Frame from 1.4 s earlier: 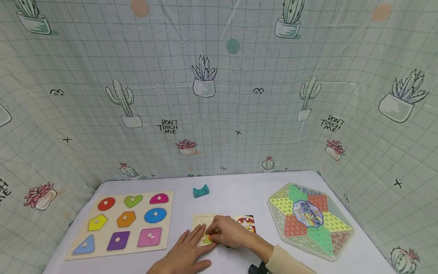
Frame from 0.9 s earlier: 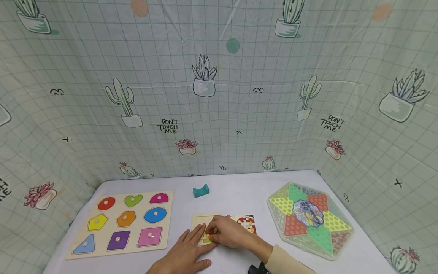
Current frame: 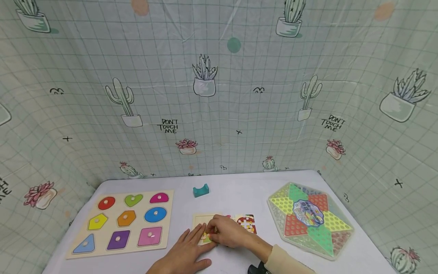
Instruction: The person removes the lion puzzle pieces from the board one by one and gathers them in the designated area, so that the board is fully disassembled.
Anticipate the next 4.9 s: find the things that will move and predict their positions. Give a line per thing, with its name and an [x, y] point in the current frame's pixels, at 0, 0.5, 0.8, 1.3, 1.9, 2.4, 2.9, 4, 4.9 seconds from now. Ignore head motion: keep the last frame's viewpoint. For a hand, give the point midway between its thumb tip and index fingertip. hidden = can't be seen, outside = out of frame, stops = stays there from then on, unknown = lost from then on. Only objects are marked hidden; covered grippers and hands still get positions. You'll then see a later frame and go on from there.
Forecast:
yellow-green lion puzzle piece: [207, 237] [206, 237] [207, 237] [207, 238] [215, 233] [237, 237] [242, 242] stops
right hand: [210, 233] [211, 232] [211, 232] [210, 232] [217, 227] [239, 231] [245, 237] [243, 237] [236, 234]

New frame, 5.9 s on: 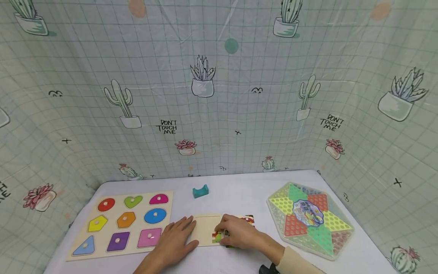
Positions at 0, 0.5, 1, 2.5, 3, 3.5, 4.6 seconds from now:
green and red lion puzzle corner piece: [217, 237] [216, 237] [216, 236] [253, 242] stops
right hand: [219, 236] [219, 235] [218, 231] [253, 233] stops

